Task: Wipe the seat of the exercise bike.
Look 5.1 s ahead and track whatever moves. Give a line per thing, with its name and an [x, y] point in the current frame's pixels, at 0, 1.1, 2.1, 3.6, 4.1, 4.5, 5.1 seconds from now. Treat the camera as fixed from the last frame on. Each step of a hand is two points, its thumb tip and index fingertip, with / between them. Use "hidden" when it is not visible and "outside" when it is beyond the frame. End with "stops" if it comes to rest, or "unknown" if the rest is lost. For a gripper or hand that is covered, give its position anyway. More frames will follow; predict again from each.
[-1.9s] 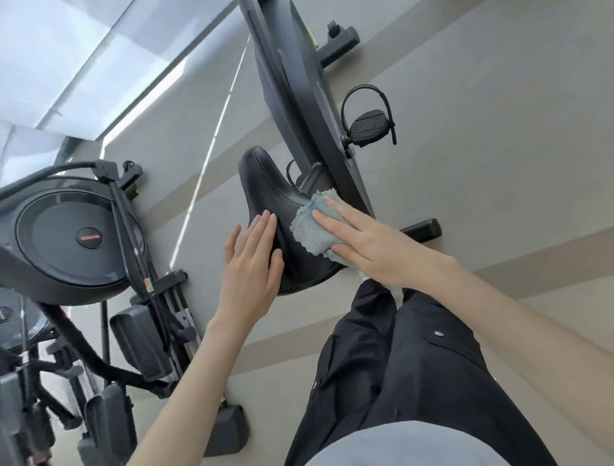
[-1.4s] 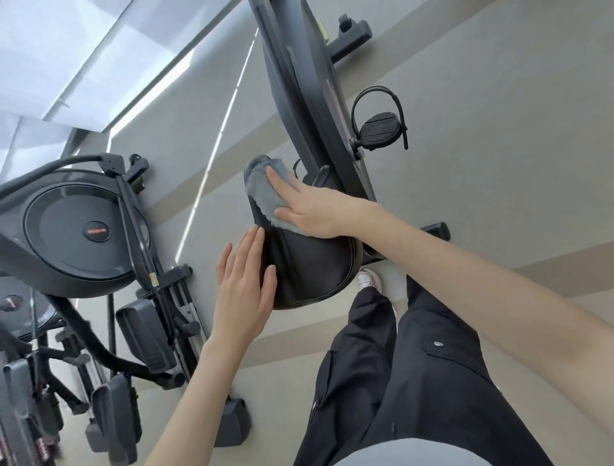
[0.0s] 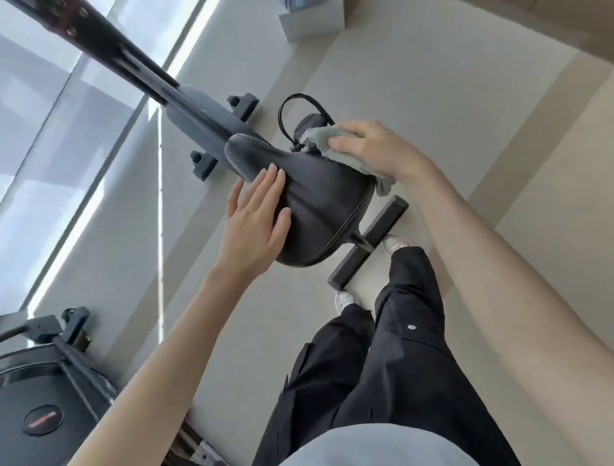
light blue-grey cleaning cloth: [338, 150] [342, 180] [335, 201] [311, 233] [267, 169] [286, 237] [336, 207]
left hand: [284, 204]/[281, 170] [276, 203]/[282, 174] [257, 207]/[278, 181] [222, 177]/[248, 160] [204, 162]/[230, 146] [218, 179]/[250, 164] [232, 181]/[266, 173]
right hand: [329, 143]/[320, 142] [344, 181]/[355, 152] [326, 214]/[358, 192] [294, 235]/[328, 227] [241, 156]/[268, 146] [270, 233]/[300, 237] [341, 212]/[371, 199]

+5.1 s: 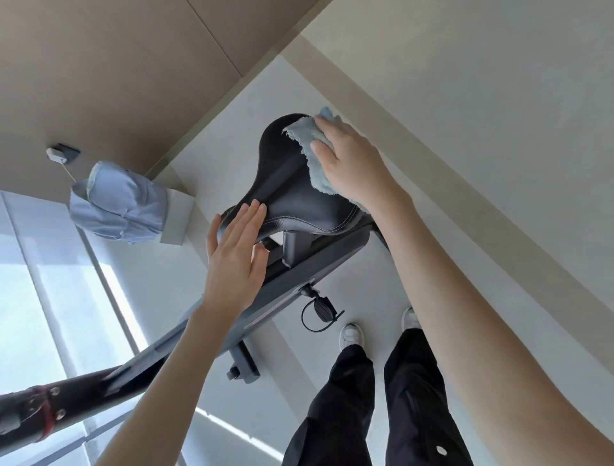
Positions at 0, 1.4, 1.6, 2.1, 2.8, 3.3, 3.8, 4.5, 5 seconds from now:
light blue-grey cleaning cloth: [315, 147] [248, 216] [274, 205] [319, 193] [261, 213] [286, 205] [297, 185] [291, 157] [318, 189]
left hand: [255, 243]/[261, 207] [227, 280]/[216, 245] [234, 278]/[229, 241] [236, 271]/[232, 236] [213, 276]/[197, 240] [234, 260]/[226, 227] [251, 240]/[247, 216] [246, 237]/[247, 217] [252, 238]/[247, 217]
right hand: [319, 135]/[317, 113] [245, 231]/[232, 205] [290, 231]/[270, 196] [318, 224]/[314, 179] [225, 254]/[215, 234] [293, 232]/[263, 203] [272, 203]/[272, 172] [274, 161]/[290, 115] [302, 187]/[318, 150]

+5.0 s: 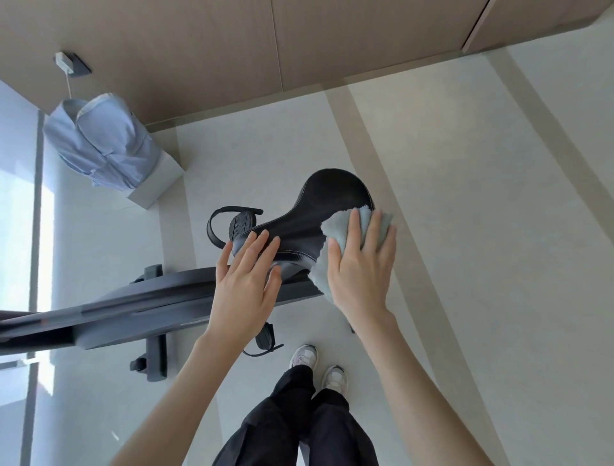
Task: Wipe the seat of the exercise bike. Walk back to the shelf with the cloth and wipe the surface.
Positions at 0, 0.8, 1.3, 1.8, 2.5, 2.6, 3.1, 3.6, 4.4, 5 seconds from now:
light blue-grey cleaning cloth: [345, 245] [271, 244] [327, 249] [342, 233] [332, 218] [329, 224] [358, 276] outside hidden hidden
left hand: [276, 263]/[273, 240] [211, 262]/[203, 231] [248, 259]/[246, 233] [269, 251]/[267, 229] [272, 252]/[268, 229] [273, 255]/[268, 230] [297, 278]/[289, 248] [548, 346]/[553, 300] unknown
right hand: [335, 238]/[359, 213] [231, 267]/[226, 245] [329, 270]/[321, 232] [317, 213]/[337, 183] [302, 217]/[309, 185] [307, 239]/[309, 206] [368, 302]/[360, 269] outside unknown

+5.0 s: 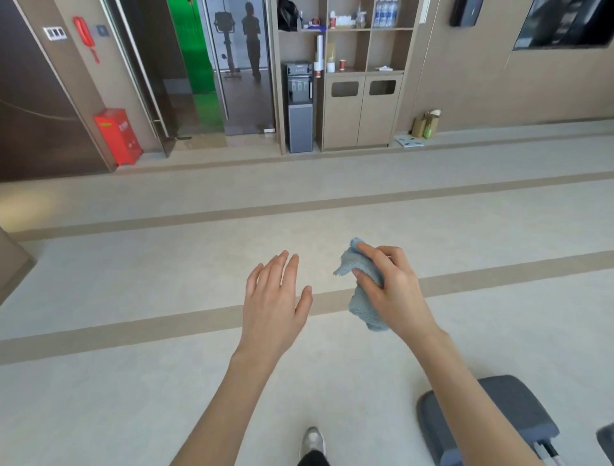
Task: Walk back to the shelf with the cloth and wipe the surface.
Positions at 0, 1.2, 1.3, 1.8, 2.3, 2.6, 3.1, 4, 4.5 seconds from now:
light blue-grey cleaning cloth: [363, 281] [345, 103] [345, 101] [347, 79] [359, 69] [362, 62] [360, 55] [355, 53] [346, 59]
left hand: [303, 286]/[291, 260] [321, 109]/[317, 100] [322, 107]/[319, 98] [330, 81]/[327, 75] [346, 71]/[343, 67] [351, 65]/[348, 62] [351, 58]/[349, 55] [348, 56]/[345, 53] [343, 58]/[340, 58]
right hand: [359, 272]/[357, 246] [343, 100]/[344, 92] [344, 97]/[345, 89] [346, 77]/[347, 71] [358, 67]/[359, 61] [361, 61]/[361, 56] [359, 54]/[360, 49] [355, 52]/[354, 49] [346, 58]/[345, 56]

